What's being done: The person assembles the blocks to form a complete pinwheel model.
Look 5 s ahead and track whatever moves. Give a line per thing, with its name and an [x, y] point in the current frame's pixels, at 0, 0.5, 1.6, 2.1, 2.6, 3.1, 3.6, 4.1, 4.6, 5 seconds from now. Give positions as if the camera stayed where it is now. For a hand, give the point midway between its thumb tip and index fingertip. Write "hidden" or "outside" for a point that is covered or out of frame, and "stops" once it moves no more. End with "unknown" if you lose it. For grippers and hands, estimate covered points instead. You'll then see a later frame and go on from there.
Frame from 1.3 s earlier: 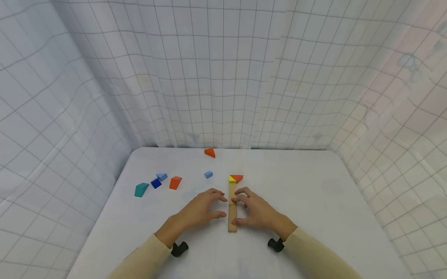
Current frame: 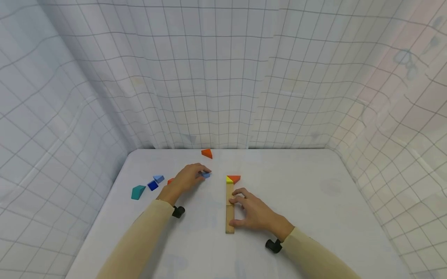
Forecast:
light blue triangular block: [206, 175] [207, 174] [220, 166] [225, 169] [225, 172] [224, 166] [221, 167] [219, 166] stops
left hand: [201, 175] [202, 176] [216, 167] [220, 167] [221, 167] [220, 165] [216, 167] [212, 164] [208, 162] [210, 166]

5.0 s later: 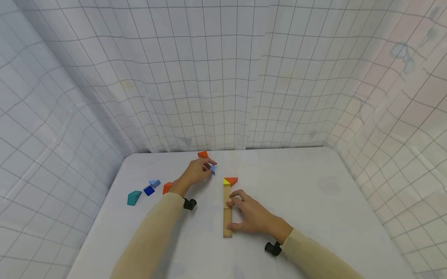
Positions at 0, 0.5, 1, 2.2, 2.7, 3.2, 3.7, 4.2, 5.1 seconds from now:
light blue triangular block: [212, 169] [217, 171] [222, 172] [226, 175] stops
left hand: [206, 168] [210, 170] [215, 170] [219, 172] [219, 173] [219, 174] [219, 173] [217, 171] [201, 155]

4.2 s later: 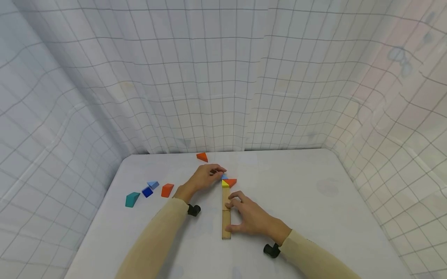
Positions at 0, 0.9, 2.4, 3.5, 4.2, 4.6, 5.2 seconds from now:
left hand: [216, 172] [200, 156] [198, 158] [198, 160] [200, 164] stops

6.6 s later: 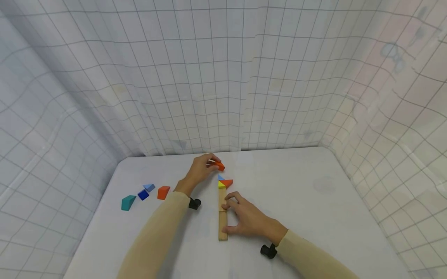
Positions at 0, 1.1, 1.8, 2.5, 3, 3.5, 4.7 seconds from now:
orange trapezoid block: [219, 165] [225, 172] [225, 174] [224, 172] stops
left hand: [212, 165] [216, 167] [222, 169] [217, 166] [212, 166] [215, 167] [216, 169]

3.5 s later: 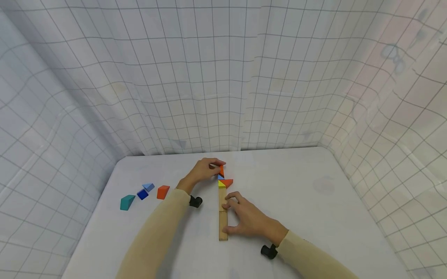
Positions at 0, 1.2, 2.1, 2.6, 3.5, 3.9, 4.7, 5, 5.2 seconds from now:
left hand: [215, 166] [216, 169] [216, 169] [214, 168] [170, 171] [147, 180] stops

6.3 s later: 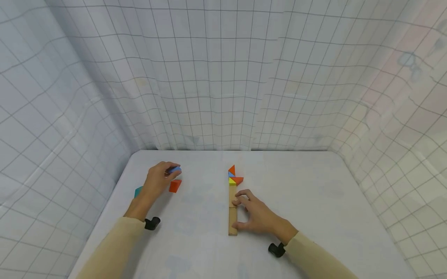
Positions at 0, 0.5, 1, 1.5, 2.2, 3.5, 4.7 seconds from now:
light blue triangular block: [175, 170] [186, 171] [197, 176] [207, 176] [216, 176] [225, 176] [226, 175]
left hand: [172, 169] [183, 170] [194, 177] [205, 178] [213, 177] [217, 176] [219, 176]

